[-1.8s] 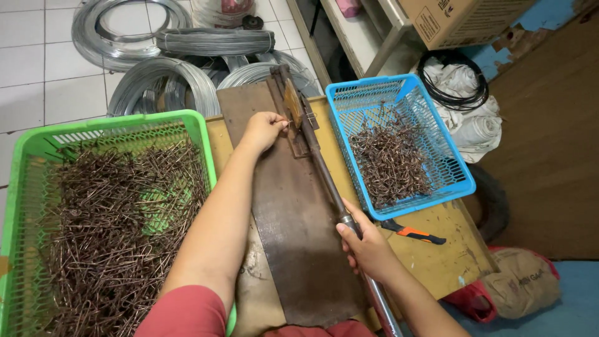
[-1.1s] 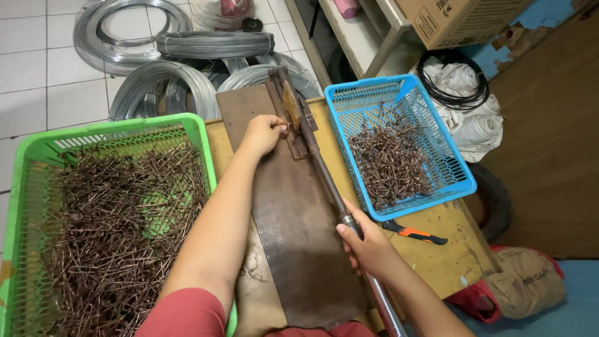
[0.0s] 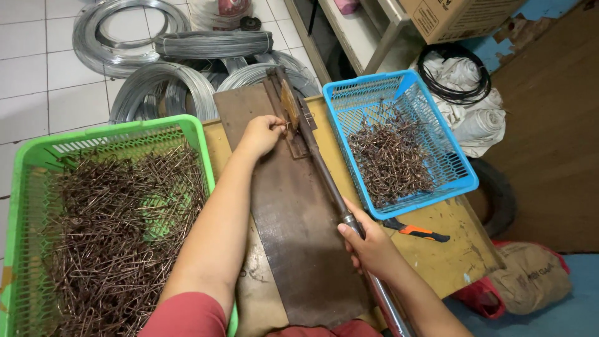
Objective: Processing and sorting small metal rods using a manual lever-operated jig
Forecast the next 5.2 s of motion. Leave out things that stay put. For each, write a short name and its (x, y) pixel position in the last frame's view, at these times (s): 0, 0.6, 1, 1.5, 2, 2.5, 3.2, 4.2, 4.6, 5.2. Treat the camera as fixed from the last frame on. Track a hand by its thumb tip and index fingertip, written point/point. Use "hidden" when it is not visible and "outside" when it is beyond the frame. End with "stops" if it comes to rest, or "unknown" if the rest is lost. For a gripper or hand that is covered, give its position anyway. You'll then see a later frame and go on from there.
small bent copper-colored rod: (290, 124) (295, 123) (295, 123) (295, 123) (295, 123) (295, 123) (295, 123) (288, 124) (285, 127) (291, 144)
left hand: (282, 128)/(285, 127) (389, 200)/(398, 159) (389, 197)/(397, 161) (377, 200)/(393, 171) (376, 200)/(393, 170) (373, 200)/(389, 170) (376, 194)/(383, 166) (281, 126)/(277, 128) (278, 127)/(278, 125) (288, 141)/(289, 139)
right hand: (342, 228)/(342, 197) (338, 228)/(337, 221) (328, 233)/(338, 235) (335, 234)/(337, 229) (339, 236)/(339, 237) (334, 225)/(341, 231) (333, 226)/(338, 232) (332, 233)/(334, 198) (339, 232)/(340, 194) (354, 208)/(342, 189)

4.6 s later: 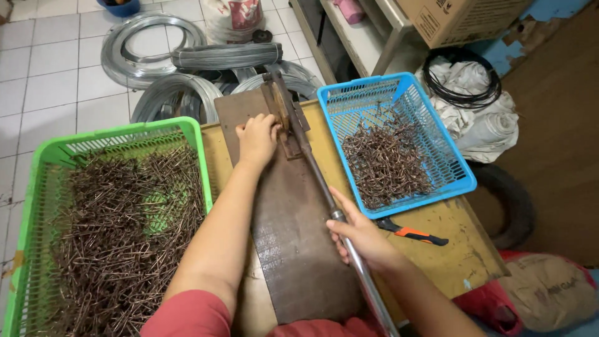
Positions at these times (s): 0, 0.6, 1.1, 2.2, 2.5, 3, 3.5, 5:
long steel jig lever: (337, 214) (341, 200) (337, 218) (329, 217) (329, 222) (329, 215) (333, 210) (328, 210)
small bent copper-colored rod: (283, 126) (287, 142) (283, 131) hidden hidden hidden hidden hidden
left hand: (277, 127)/(277, 126) (285, 140)/(286, 138) (286, 130)/(284, 124) (361, 183)/(360, 157) (360, 185)/(361, 164) (218, 161)/(221, 152) (192, 193)/(192, 174) (232, 119)/(232, 118)
right hand: (328, 224)/(332, 189) (339, 198)/(331, 183) (324, 221)/(327, 208) (319, 223)/(324, 216) (315, 223)/(319, 218) (314, 222)/(314, 213) (320, 218)/(318, 210) (319, 212)/(323, 190)

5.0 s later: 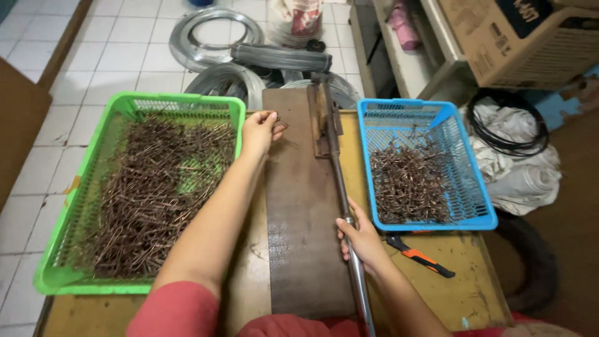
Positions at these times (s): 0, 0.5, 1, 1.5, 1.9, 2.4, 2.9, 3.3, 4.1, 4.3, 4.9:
long steel jig lever: (347, 220) (348, 193) (343, 204) (342, 208) (341, 208) (342, 208) (342, 209) (340, 208) (338, 211) (338, 211) (337, 217)
small bent copper-colored rod: (284, 137) (304, 121) (311, 124) (313, 123) stops
left hand: (276, 113)/(275, 112) (291, 117)/(291, 117) (302, 121)/(300, 122) (308, 120)/(305, 120) (309, 120)/(306, 120) (311, 119)/(308, 120) (378, 184)/(390, 163) (372, 194)/(379, 176) (379, 180)/(380, 163) (378, 181)/(380, 163) (370, 187)/(378, 163)
right hand: (338, 219)/(346, 199) (336, 197)/(342, 174) (329, 205)/(338, 181) (332, 208)/(339, 185) (329, 209)/(339, 185) (331, 209)/(340, 187) (331, 209)/(340, 191) (324, 215)/(335, 204) (323, 220)/(328, 221) (325, 220)/(329, 221) (329, 226)/(332, 224)

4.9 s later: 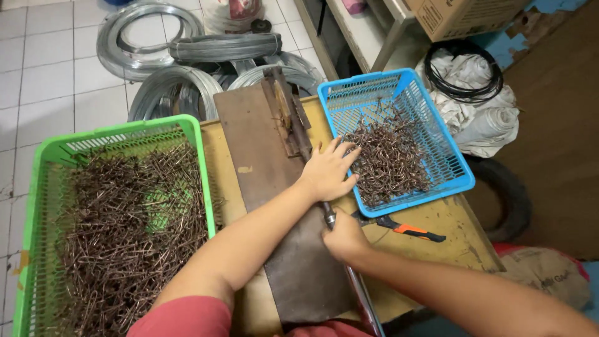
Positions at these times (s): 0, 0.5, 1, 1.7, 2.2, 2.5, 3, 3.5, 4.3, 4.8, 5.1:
long steel jig lever: (330, 217) (329, 219) (331, 218) (333, 218) (331, 223) (332, 219) (331, 220) (332, 218) (345, 211) (342, 213) (343, 208)
small bent copper-colored rod: (283, 118) (283, 118) (283, 118) (283, 118) (280, 119) (278, 119) (278, 120) (279, 119) (284, 135) (284, 139) (292, 155)
left hand: (357, 178)/(360, 150) (357, 180)/(359, 148) (356, 179)/(359, 146) (358, 178)/(363, 149) (287, 125)/(263, 117) (271, 114)/(260, 100) (275, 119)/(275, 125) (277, 120)/(275, 120) (280, 133)/(277, 133) (281, 137)/(279, 136) (282, 154)/(284, 151)
right hand: (324, 228)/(327, 224) (323, 229)/(327, 225) (324, 226)/(328, 222) (327, 230)/(329, 227) (321, 232)/(324, 230) (323, 228)/(327, 226) (319, 226)/(326, 208) (321, 230)/(329, 205) (335, 224)/(338, 192) (331, 224)/(335, 193) (333, 219)/(336, 190)

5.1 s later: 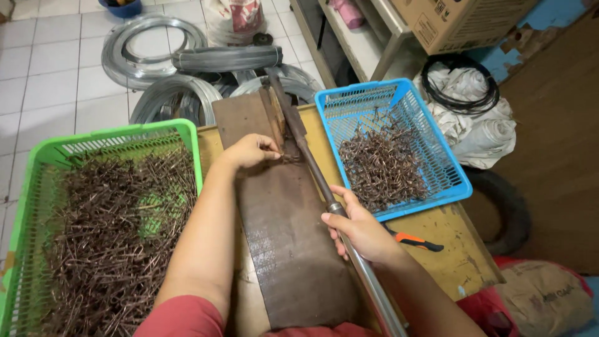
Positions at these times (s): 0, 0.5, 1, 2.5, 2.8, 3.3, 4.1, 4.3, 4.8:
long steel jig lever: (335, 208) (331, 220) stops
small bent copper-colored rod: (287, 157) (279, 142) hidden hidden hidden hidden hidden hidden hidden
left hand: (278, 156)/(280, 154) (271, 133)/(267, 134) (301, 154)/(302, 156) (183, 214)/(162, 201) (190, 225)/(182, 213) (184, 223)/(185, 211) (165, 201)/(180, 203) (169, 209)/(178, 202) (172, 203)/(177, 185)
right hand: (324, 217)/(328, 190) (318, 231)/(325, 205) (316, 228)/(319, 212) (315, 226)/(324, 188) stops

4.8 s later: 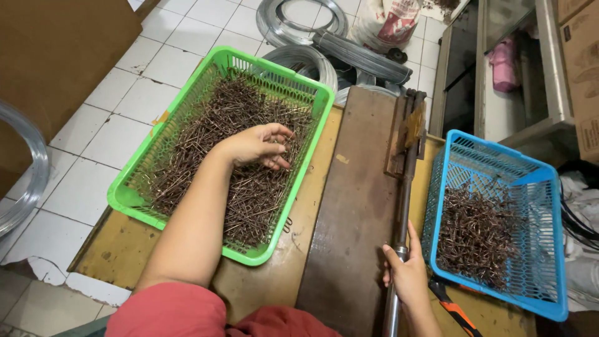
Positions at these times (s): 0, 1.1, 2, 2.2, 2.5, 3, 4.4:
long steel jig lever: (401, 251) (400, 251) (396, 253) (402, 251) (450, 216) (449, 215) (401, 247)
small bent copper-colored rod: (285, 145) (289, 136) (292, 136) (323, 139) (369, 130) (381, 138) (391, 143)
left hand: (284, 149)/(294, 138) (288, 140)/(292, 131) (285, 125)/(287, 122) (313, 125)/(310, 122) (365, 121)/(360, 120) (374, 127)/(370, 129) (389, 137)/(384, 139)
right hand: (385, 247)/(410, 219) (383, 247)/(408, 217) (384, 246)/(404, 226) (393, 247)/(412, 226) (440, 223)/(456, 192) (437, 226)/(447, 192) (392, 240)/(406, 220)

